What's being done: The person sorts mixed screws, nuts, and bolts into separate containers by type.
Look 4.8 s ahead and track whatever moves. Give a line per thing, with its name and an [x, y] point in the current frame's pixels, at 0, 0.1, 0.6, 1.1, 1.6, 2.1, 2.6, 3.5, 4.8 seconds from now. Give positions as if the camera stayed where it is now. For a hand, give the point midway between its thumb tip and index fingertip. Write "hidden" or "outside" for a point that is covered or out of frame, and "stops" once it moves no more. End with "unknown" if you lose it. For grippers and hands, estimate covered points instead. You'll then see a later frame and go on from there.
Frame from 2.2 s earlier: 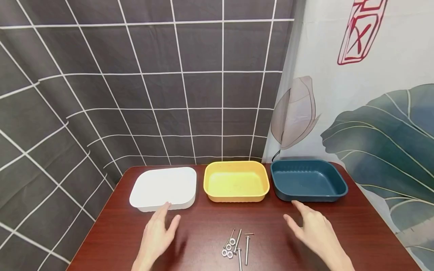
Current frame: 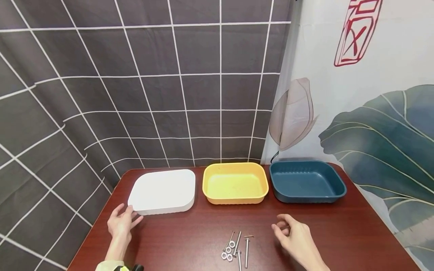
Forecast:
long silver hex bolt: [247, 253] [247, 253] [247, 253] [247, 253] [247, 253] [247, 253] [247, 253] [249, 248] [239, 225]
right hand: [278, 224] [278, 225] [269, 230] [262, 237] [256, 241] [251, 242] [250, 247] [250, 251] [241, 228]

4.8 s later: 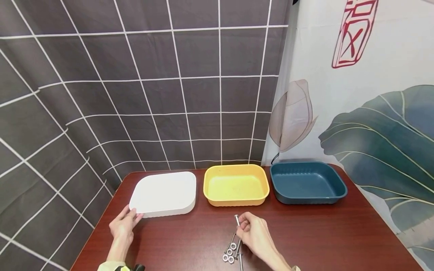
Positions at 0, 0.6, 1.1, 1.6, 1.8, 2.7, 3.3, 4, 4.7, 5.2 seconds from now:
long silver hex bolt: [239, 227] [215, 208] [198, 198] [185, 194] [184, 194] [182, 195] [181, 202] stops
right hand: [242, 229] [218, 207] [200, 198] [188, 194] [187, 193] [186, 192] [200, 189] [218, 192] [228, 197] [232, 205]

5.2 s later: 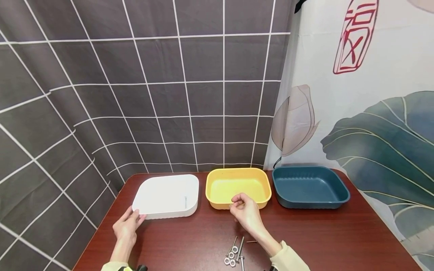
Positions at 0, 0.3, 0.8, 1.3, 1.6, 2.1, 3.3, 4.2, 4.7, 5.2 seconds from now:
long silver hex bolt: [243, 264] [243, 264] [243, 264] [243, 264] [243, 264] [243, 264] [243, 264] [244, 263] [245, 259] [240, 245]
right hand: [235, 207] [236, 213] [239, 222] [242, 234] [243, 241] [243, 249] [243, 257] [247, 263] [247, 257] [239, 237]

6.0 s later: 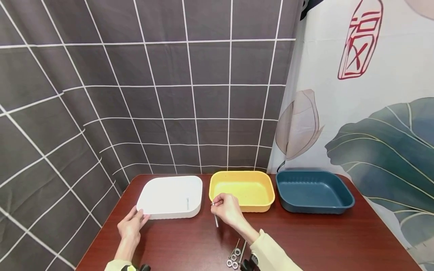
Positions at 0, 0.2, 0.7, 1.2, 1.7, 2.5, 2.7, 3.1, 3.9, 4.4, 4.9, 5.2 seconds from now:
long silver hex bolt: [215, 215] [209, 210] [198, 199] [196, 198] [183, 204] stops
right hand: [217, 209] [211, 203] [201, 194] [199, 192] [203, 186] [227, 192] [230, 193] [234, 196] [243, 211] [248, 222] [249, 231] [250, 236]

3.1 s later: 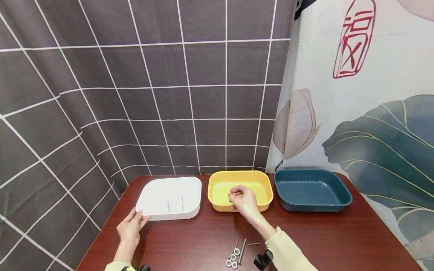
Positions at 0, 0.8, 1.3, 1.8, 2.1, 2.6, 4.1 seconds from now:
right hand: [233, 196] [241, 211] [246, 221] [248, 231] [249, 235] [248, 240] [247, 245]

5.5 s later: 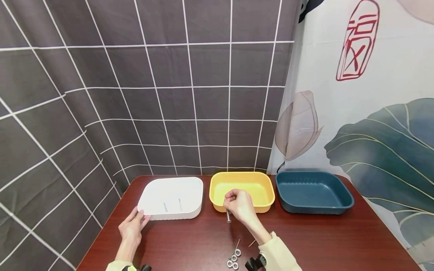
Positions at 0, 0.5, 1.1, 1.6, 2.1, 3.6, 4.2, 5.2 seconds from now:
long silver hex bolt: [228, 212] [217, 204] [204, 195] [195, 192] [193, 193] [185, 202] stops
left hand: [140, 210] [140, 210] [140, 210] [140, 210] [141, 210] [140, 211] [179, 207] [213, 201]
right hand: [230, 203] [220, 195] [205, 187] [197, 185] [195, 186] [222, 186] [240, 192] [250, 215]

